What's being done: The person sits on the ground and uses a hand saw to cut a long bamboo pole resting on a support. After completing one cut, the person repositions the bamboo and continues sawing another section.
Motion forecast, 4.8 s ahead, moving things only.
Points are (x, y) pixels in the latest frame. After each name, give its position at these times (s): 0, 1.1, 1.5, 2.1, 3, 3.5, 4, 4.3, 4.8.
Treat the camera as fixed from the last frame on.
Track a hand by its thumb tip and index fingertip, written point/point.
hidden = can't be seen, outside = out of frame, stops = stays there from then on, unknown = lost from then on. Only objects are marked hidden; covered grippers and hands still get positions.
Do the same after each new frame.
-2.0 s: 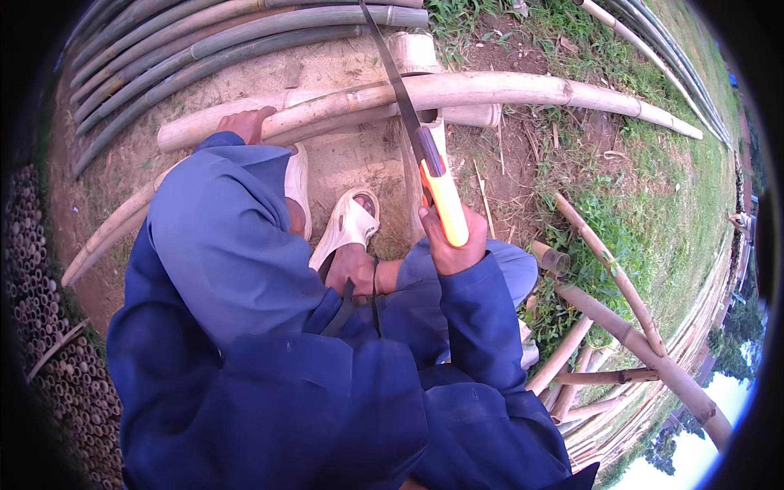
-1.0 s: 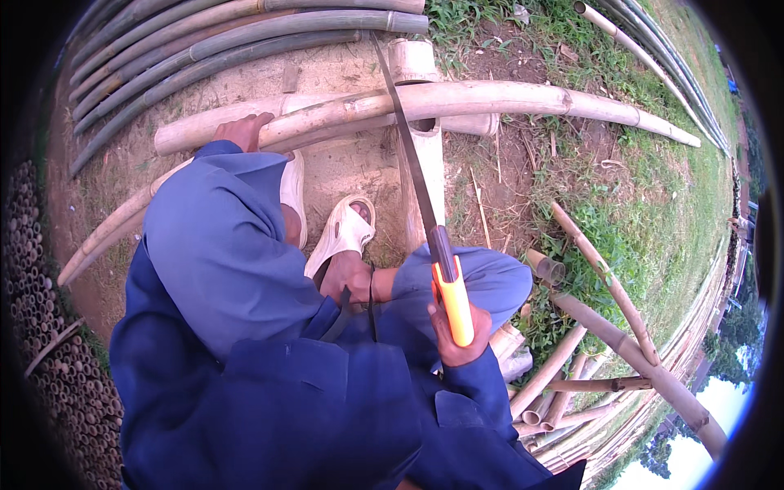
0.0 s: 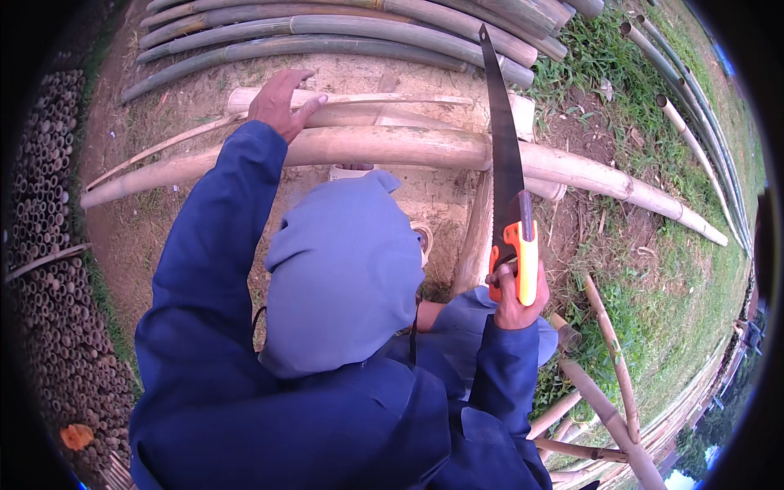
hand saw with orange-yellow handle: (507, 174) (500, 178) (496, 222) (491, 230) (496, 188) stops
long thick pale bamboo pole: (423, 147) (449, 143) (453, 142) (453, 141) stops
left hand: (321, 99)/(311, 73) (293, 153)/(298, 114) (294, 152)/(296, 114) (292, 143)/(294, 112) stops
right hand: (505, 269)/(512, 254) (480, 265)/(491, 251) (471, 312)/(485, 296) (469, 321)/(478, 302) (475, 287)/(480, 278) (470, 292)/(476, 287) (473, 296)/(479, 285) (470, 292)/(478, 279) (478, 288)/(483, 281)

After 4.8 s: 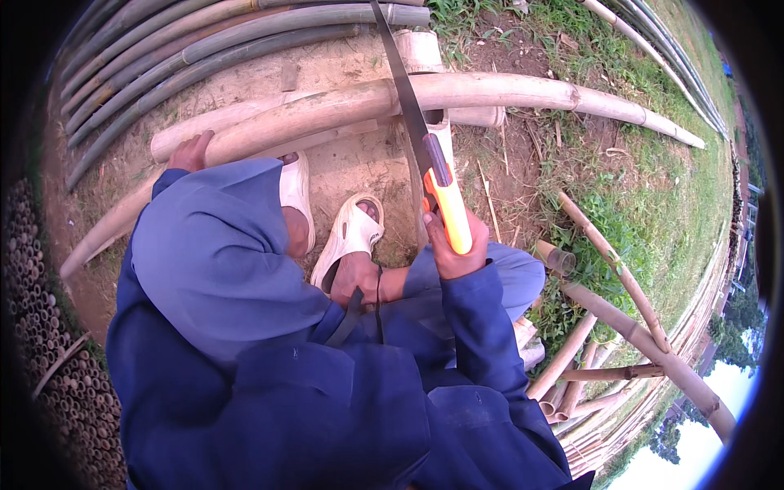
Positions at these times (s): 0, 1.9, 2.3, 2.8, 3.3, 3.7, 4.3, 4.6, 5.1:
hand saw with orange-yellow handle: (418, 132) (436, 225) (417, 140) (396, 132) (394, 151) (384, 134) (408, 217) (389, 156) (400, 192)
long thick pale bamboo pole: (374, 99) (373, 106) (372, 104) (324, 118) (293, 121) (348, 107) stops
left hand: (221, 162)/(210, 132) (221, 169)/(209, 137) (216, 179)/(204, 144) (223, 167)/(210, 129) (246, 149)/(239, 126) (239, 156)/(228, 128) stops
right hand: (431, 239)/(435, 231) (443, 296)/(449, 259) (426, 241)/(430, 240) (415, 236)/(420, 226) (416, 263)/(423, 266) (401, 243)/(405, 232) (412, 299)/(414, 285) (397, 268)/(402, 264) (404, 285)/(408, 274)

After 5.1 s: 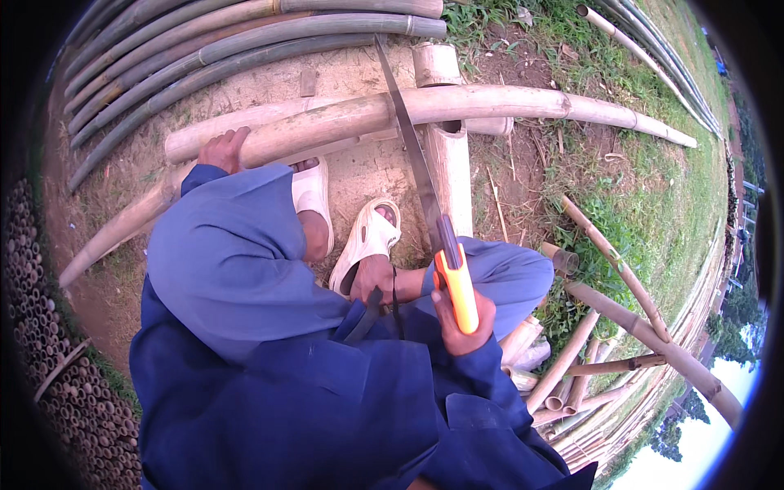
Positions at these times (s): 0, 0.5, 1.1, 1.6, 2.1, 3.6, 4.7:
hand saw with orange-yellow handle: (428, 196) (436, 222) (421, 173) (407, 129) (408, 131) (424, 184) (435, 225)
right hand: (433, 283)/(436, 273) (438, 309)/(445, 281) (435, 283)/(437, 270) (421, 237)/(428, 243) (418, 237)/(423, 238) (432, 272)/(437, 263) (440, 308)/(446, 288)

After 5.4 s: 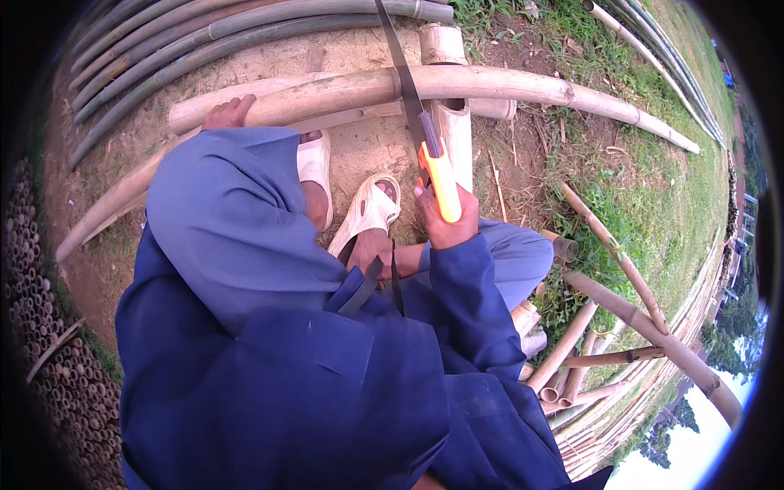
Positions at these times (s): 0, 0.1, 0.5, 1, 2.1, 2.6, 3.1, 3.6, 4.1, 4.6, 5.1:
hand saw with orange-yellow handle: (413, 110) (428, 166) (416, 126) (425, 145) (436, 199) (432, 182) (430, 167) (419, 138) (417, 131) (412, 110) (415, 122)
right hand: (422, 215)/(428, 207) (434, 261)/(440, 242) (422, 227)/(427, 222) (430, 236)/(434, 225) (442, 280)/(447, 262) (437, 267)/(445, 242) (436, 257)/(440, 247) (430, 235)/(432, 227) (427, 234)/(429, 227) (426, 217)/(430, 211) (431, 233)/(434, 223)

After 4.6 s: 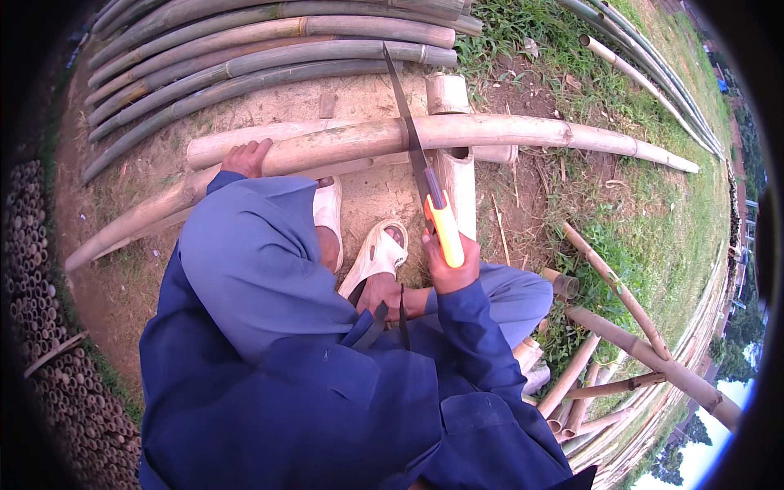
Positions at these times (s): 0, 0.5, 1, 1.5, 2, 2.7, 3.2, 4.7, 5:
hand saw with orange-yellow handle: (419, 162) (422, 174) (430, 196) (435, 216) (442, 244) (424, 184) (424, 180) (443, 252) (435, 222)
right hand: (431, 264)/(435, 258) (436, 279)/(439, 269) (441, 294)/(445, 294) (444, 304)/(447, 296) (448, 316)/(448, 307) (436, 286)/(440, 278) (434, 271)/(441, 269) (452, 332)/(456, 315) (446, 308)/(450, 298)

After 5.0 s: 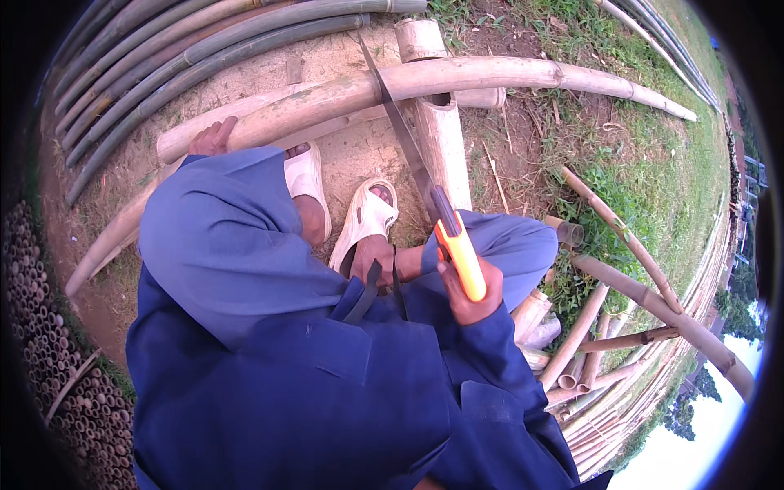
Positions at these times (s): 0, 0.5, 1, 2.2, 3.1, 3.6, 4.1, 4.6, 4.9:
hand saw with orange-yellow handle: (420, 175) (421, 172) (429, 191) (401, 126) (404, 145) (398, 126) (397, 128) (401, 130) (409, 148)
left hand: (253, 145)/(233, 118) (253, 151)/(234, 118) (252, 151)/(234, 121) (248, 147)/(234, 117) (247, 146)/(235, 120) (245, 144)/(234, 118) (244, 143)/(234, 120) (236, 141)/(235, 119) (248, 144)/(238, 120)
right hand: (442, 267)/(446, 256) (443, 265)/(445, 251) (451, 284)/(452, 264) (431, 227)/(435, 227) (434, 254)/(437, 241) (423, 222)/(428, 219) (426, 229)/(430, 223) (430, 233)/(433, 225) (433, 242)/(436, 232)

